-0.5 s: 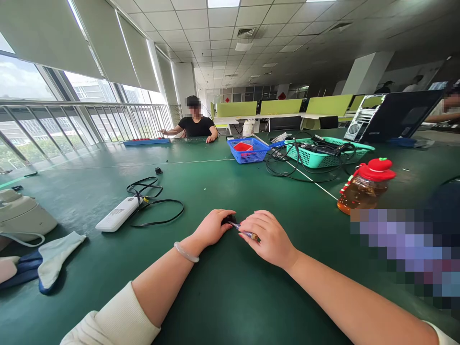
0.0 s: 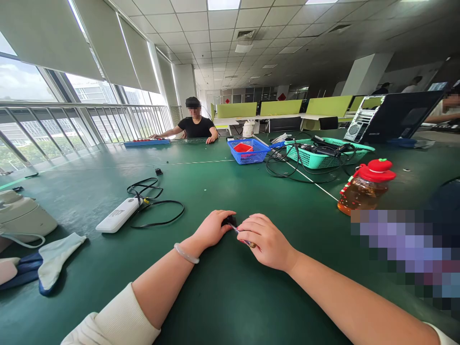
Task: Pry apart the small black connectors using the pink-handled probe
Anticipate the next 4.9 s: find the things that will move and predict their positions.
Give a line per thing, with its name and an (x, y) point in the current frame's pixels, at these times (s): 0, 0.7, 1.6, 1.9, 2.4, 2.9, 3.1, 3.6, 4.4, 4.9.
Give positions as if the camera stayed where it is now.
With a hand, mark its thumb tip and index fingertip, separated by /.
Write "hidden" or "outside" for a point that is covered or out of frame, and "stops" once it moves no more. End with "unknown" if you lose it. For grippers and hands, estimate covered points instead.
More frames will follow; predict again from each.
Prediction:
pink-handled probe: (244, 237) (243, 235) (247, 225) (251, 224) (256, 220) (257, 218) (257, 217) (259, 216) (252, 223) (255, 220)
left hand: (229, 225)/(237, 214) (231, 225)/(236, 210) (230, 226)/(233, 211) (232, 226)/(237, 212) (235, 232)/(240, 218) (236, 236)/(244, 221) stops
right hand: (246, 235)/(239, 242) (245, 233)/(239, 239) (251, 226)/(244, 229) (251, 223)/(247, 224) (256, 218)/(255, 221) (253, 217)/(254, 219) (255, 212)/(257, 215) (256, 211)/(258, 215) (254, 224)/(246, 216) (258, 221)/(255, 214)

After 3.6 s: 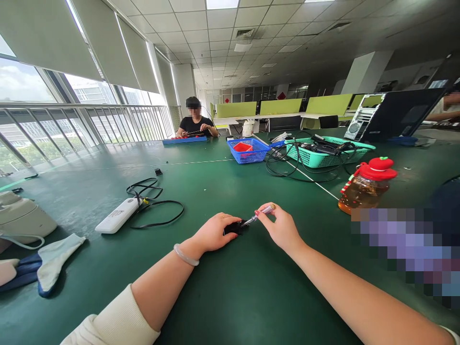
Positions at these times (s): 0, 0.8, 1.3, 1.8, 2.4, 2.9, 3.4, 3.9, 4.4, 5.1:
pink-handled probe: (259, 216) (251, 222) (255, 219) (250, 223) (262, 211) (261, 214) (265, 215) (266, 214) (263, 215) (262, 216)
black connector housing: (234, 228) (233, 228) (233, 228) (233, 229) (233, 230) (233, 230) (237, 235) (234, 239) (146, 258) (111, 265)
small black connector insert: hidden hidden hidden hidden (245, 224) (245, 224) (244, 233) (240, 239) (153, 256) (117, 238)
left hand: (236, 235)/(243, 220) (237, 236)/(244, 221) (237, 236)/(243, 221) (237, 238)/(244, 223) (227, 217)/(234, 210) (230, 218)/(235, 217) (248, 243)/(249, 228) (240, 245)/(241, 238) (152, 260)/(156, 252) (120, 239)/(122, 231)
right hand: (256, 210)/(258, 214) (254, 224)/(246, 216) (258, 220)/(255, 214) (250, 223)/(246, 222) (265, 214)/(263, 207) (263, 213)/(260, 203) (267, 214)/(268, 201) (267, 212)/(269, 199) (264, 213)/(264, 200) (263, 215)/(261, 202)

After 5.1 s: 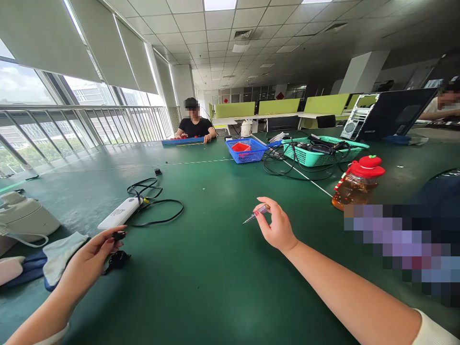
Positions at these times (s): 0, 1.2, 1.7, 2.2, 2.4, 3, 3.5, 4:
small black connector insert: (119, 235) (101, 240) (102, 243) (105, 254) hidden hidden hidden hidden
left hand: (123, 235)/(124, 229) (105, 244)/(99, 234) (101, 247)/(103, 233) (102, 257)/(113, 241) (108, 258)/(120, 241) (114, 264)/(130, 247) (116, 260)/(127, 246) (116, 261)/(126, 247)

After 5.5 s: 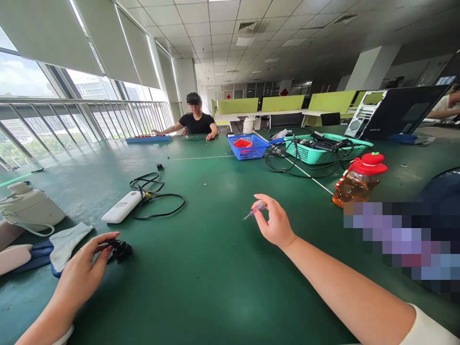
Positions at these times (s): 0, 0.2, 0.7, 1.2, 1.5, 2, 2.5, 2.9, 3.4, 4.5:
black connector housing: (120, 251) (122, 251) (126, 252) (119, 252) (123, 253) (123, 251) (129, 251) (128, 249) (128, 251) (128, 245)
left hand: (109, 247)/(115, 235) (111, 251)/(121, 239) (122, 253)/(129, 242) (105, 245)/(112, 237) (115, 249)/(116, 244) (113, 250)/(120, 234) (125, 256)/(134, 242) (124, 256)/(133, 242) (123, 256)/(135, 241) (129, 249)/(131, 232)

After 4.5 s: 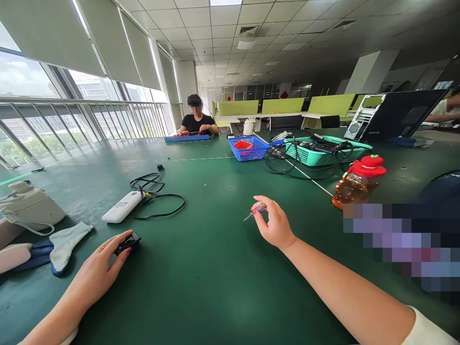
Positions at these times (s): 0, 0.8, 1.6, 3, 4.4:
pink-handled probe: (256, 211) (255, 211) (253, 218) (241, 235) (244, 236)
black connector housing: (128, 243) (132, 243) (198, 227) (227, 215) (227, 215)
left hand: (129, 248)/(131, 231) (126, 250)/(135, 233) (200, 233)/(202, 221) (228, 219)/(229, 206) (228, 218)/(230, 206)
right hand: (257, 210)/(253, 198) (257, 210)/(253, 198) (253, 216)/(245, 204) (237, 239)/(239, 240) (237, 238)/(243, 241)

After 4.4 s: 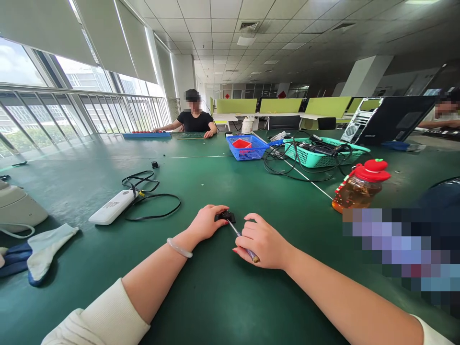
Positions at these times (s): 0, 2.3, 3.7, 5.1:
pink-handled probe: (244, 241) (241, 234) (238, 231) (224, 242)

